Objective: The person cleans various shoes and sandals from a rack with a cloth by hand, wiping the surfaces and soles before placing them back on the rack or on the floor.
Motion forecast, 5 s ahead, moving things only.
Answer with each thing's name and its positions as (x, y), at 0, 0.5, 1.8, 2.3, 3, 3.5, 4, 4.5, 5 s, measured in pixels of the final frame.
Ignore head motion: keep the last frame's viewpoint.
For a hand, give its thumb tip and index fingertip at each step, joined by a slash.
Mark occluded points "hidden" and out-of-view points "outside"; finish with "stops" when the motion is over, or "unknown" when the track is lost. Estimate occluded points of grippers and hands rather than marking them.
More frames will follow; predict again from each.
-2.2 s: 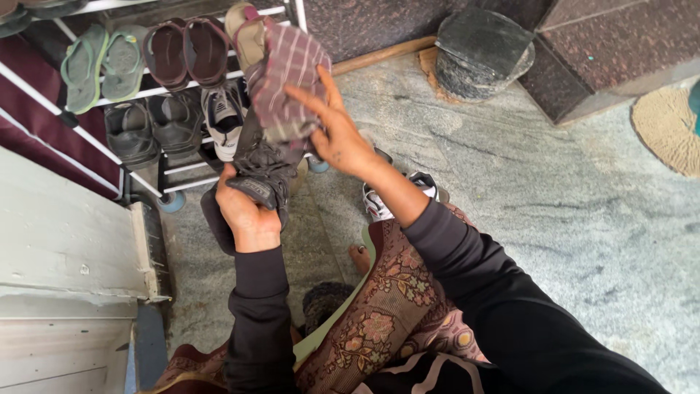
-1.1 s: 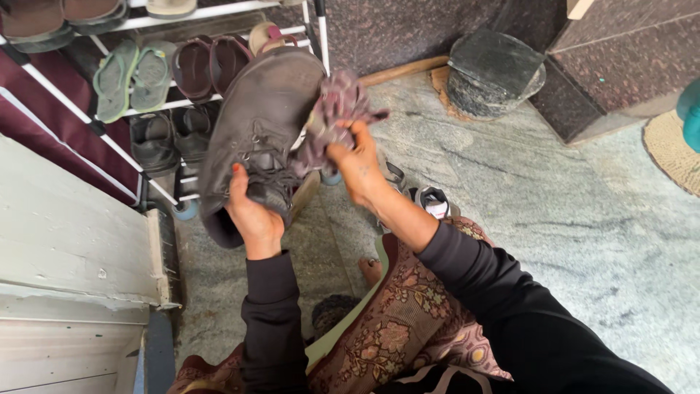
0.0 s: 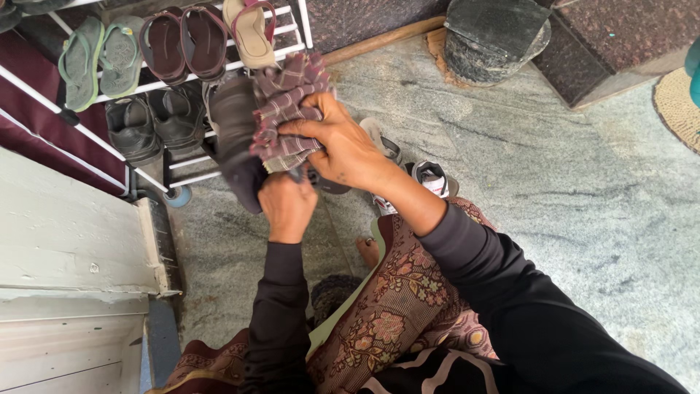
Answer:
dark leather lace-up boot: (243, 137) (241, 155) (267, 137) (252, 121) (228, 110) (246, 122) (226, 119) (263, 160) (275, 160)
maroon checked cloth: (287, 107) (339, 79) (310, 59) (321, 67) (309, 161) (311, 157) (347, 90) (296, 76) (282, 85)
left hand: (306, 182)/(301, 177) (219, 155)/(219, 183) (256, 161)/(261, 150) (222, 157)/(239, 137) (182, 171)/(199, 136) (214, 149)/(224, 134) (283, 151)/(265, 162) (314, 188)/(311, 178) (322, 174)/(309, 180)
right hand: (323, 150)/(284, 130) (343, 121)/(323, 105) (332, 114)/(316, 74) (326, 118)/(315, 70) (306, 183)/(310, 152) (315, 143)/(316, 131) (341, 128)/(348, 100) (324, 145)/(305, 121) (326, 145)/(299, 110)

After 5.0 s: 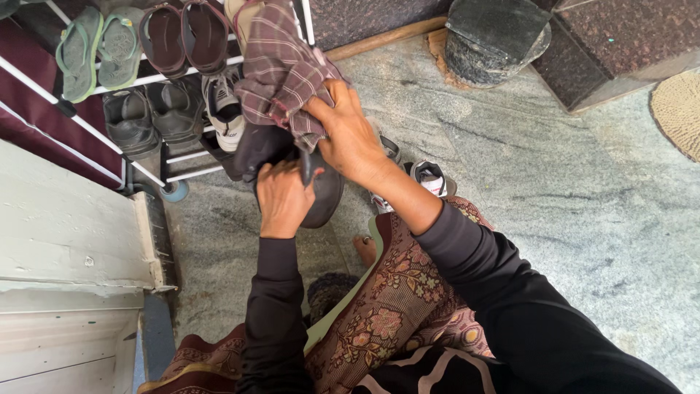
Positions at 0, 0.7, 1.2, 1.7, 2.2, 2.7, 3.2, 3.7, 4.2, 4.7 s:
dark leather lace-up boot: (273, 153) (248, 169) (258, 131) (280, 106) (275, 140) (257, 125) (171, 106) (247, 124) (251, 160) (251, 155)
maroon checked cloth: (282, 77) (286, 107) (324, 79) (275, 125) (324, 70) (301, 74) (284, 153) (308, 109) (295, 103) (283, 110)
left hand: (321, 168)/(307, 174) (217, 147)/(234, 161) (233, 147)/(243, 132) (230, 147)/(246, 123) (250, 149)/(273, 128) (216, 159)/(236, 131) (172, 183)/(183, 157) (235, 167)/(250, 153) (328, 168)/(327, 159) (329, 169)/(326, 147)
right hand: (326, 139)/(299, 102) (334, 159)/(301, 135) (343, 126)/(326, 89) (293, 183)/(265, 143) (332, 95)/(339, 64) (303, 130)/(318, 63) (283, 193)/(294, 142) (303, 149)/(320, 95) (310, 149)/(303, 113) (304, 157)/(296, 127)

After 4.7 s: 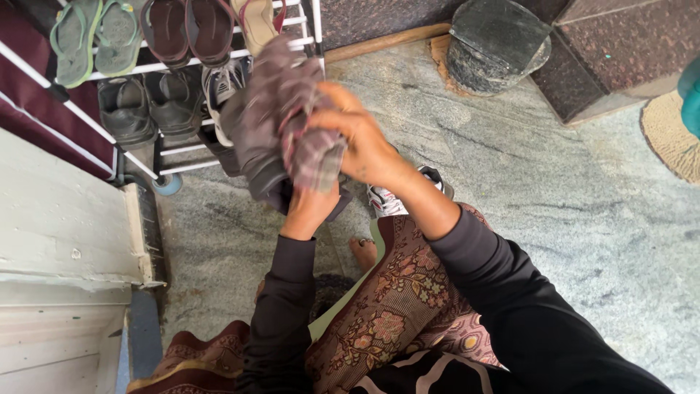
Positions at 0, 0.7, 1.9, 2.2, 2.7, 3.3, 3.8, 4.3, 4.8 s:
dark leather lace-up boot: (254, 153) (233, 148) (286, 110) (287, 104) (265, 130) (160, 106) (201, 104) (230, 111) (294, 127)
maroon checked cloth: (290, 109) (268, 109) (274, 127) (280, 117) (310, 84) (291, 142) (301, 148) (317, 103) (277, 112)
left hand: (332, 170)/(330, 147) (295, 173)/(291, 147) (238, 156)/(252, 129) (226, 153)/(249, 123) (202, 160)/(225, 126) (172, 184)/(181, 147) (181, 178)/(201, 138) (226, 142)/(250, 109) (224, 152)/(251, 113)
right hand: (309, 157)/(303, 127) (300, 144)/(276, 119) (300, 180)/(287, 145) (302, 164)/(298, 129) (312, 127)/(326, 82) (279, 224)/(297, 142) (281, 212)/(297, 146) (306, 157)/(309, 129) (300, 178)/(301, 152)

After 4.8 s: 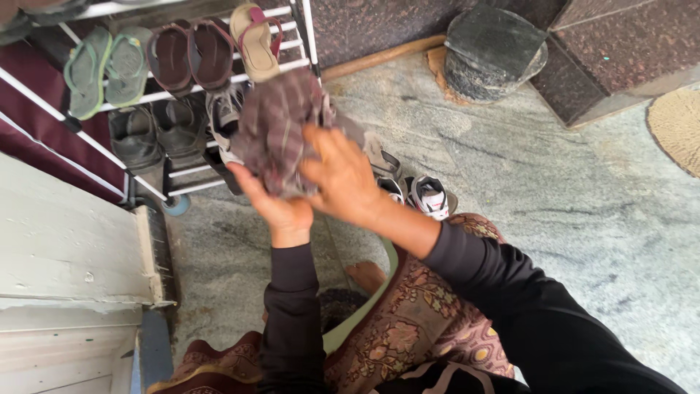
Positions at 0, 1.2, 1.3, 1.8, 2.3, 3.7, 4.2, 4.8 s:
dark leather lace-up boot: (295, 142) (302, 221) (300, 228) (316, 236) (332, 218) (337, 162) (351, 171) (303, 130)
maroon checked cloth: (279, 129) (313, 161) (313, 151) (309, 142) (325, 135) (366, 97) (325, 104) (350, 94)
left hand: (229, 168)/(254, 131) (275, 157)/(273, 172) (280, 159)/(281, 179) (291, 156)/(292, 169) (333, 168)/(299, 140) (313, 180)/(320, 173) (304, 183)/(313, 169) (265, 167)/(233, 146)
right hand: (303, 191)/(303, 166) (322, 179)/(301, 146) (323, 170)/(309, 137) (320, 196)/(306, 152) (316, 195)/(320, 167) (374, 119)/(353, 103) (357, 135)/(327, 116) (363, 113)/(352, 84)

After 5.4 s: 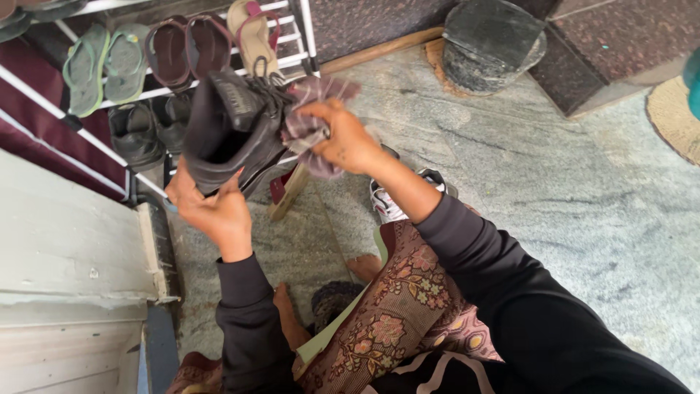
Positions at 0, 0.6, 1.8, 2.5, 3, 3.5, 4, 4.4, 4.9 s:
dark leather lace-up boot: (238, 134) (168, 218) (195, 166) (176, 174) stops
maroon checked cloth: (315, 123) (315, 135) (310, 125) (316, 125) (325, 128) (327, 123) (332, 121) (334, 111) (327, 141)
beige sandal with maroon strap: (288, 192) (288, 192) (288, 192) (288, 192) (288, 192) (288, 192) (303, 186) (319, 171) (286, 164)
dark leather lace-up boot: (237, 168) (237, 168) (237, 168) (239, 157) (225, 163) (214, 166) (209, 181) stops
left hand: (232, 170)/(186, 152) (158, 242)/(134, 234) (223, 185)/(194, 197) (267, 161)/(227, 152) (241, 179)/(206, 169) (237, 185)/(203, 175) (300, 186)/(297, 192) (301, 174)/(301, 169) (307, 167)/(299, 151)
right hand: (322, 148)/(305, 112) (335, 157)/(313, 124) (334, 150)/(303, 133) (338, 151)/(309, 129) (347, 150)/(323, 131) (352, 146)/(326, 126) (358, 151)/(331, 127) (355, 137)/(332, 110) (342, 165)/(323, 149)

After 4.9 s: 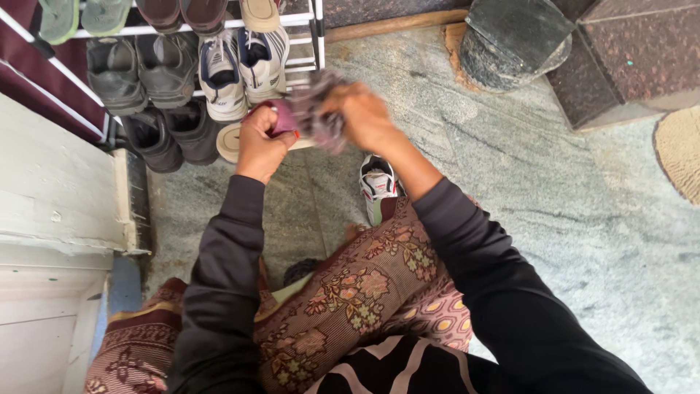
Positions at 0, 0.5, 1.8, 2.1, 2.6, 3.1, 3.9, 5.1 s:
maroon checked cloth: (319, 109) (328, 123) (360, 83) (339, 95) (348, 55) (342, 56) (325, 54) (324, 121)
beige sandal with maroon strap: (273, 129) (287, 142) (260, 93) (235, 87) (202, 94) (191, 92) (246, 114) (306, 122)
left hand: (295, 134)/(289, 117) (302, 137)/(294, 126) (306, 114)/(304, 111) (288, 110)/(281, 114) (246, 100)/(244, 101) (242, 96)/(238, 95) (275, 128)/(279, 118) (304, 152)/(308, 126)
right hand: (332, 137)/(314, 118) (345, 125)/(311, 98) (324, 128)/(324, 118) (325, 141)/(312, 129) (356, 108)/(341, 70) (372, 100)/(348, 55) (361, 90)/(340, 39) (344, 140)/(312, 123)

